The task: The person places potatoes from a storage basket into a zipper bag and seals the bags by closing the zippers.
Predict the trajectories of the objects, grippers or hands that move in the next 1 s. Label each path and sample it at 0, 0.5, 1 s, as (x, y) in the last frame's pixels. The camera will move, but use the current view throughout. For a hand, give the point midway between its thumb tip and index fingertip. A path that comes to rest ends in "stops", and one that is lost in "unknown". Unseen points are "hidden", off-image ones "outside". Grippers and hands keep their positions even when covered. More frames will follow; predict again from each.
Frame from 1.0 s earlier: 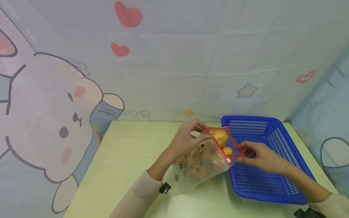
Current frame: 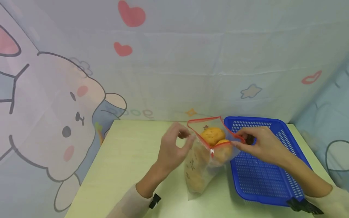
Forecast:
clear red-zippered bag of potatoes: (208, 154) (203, 153) (200, 152)
left hand: (192, 134) (197, 147) (186, 143)
right hand: (229, 141) (224, 136) (214, 118)

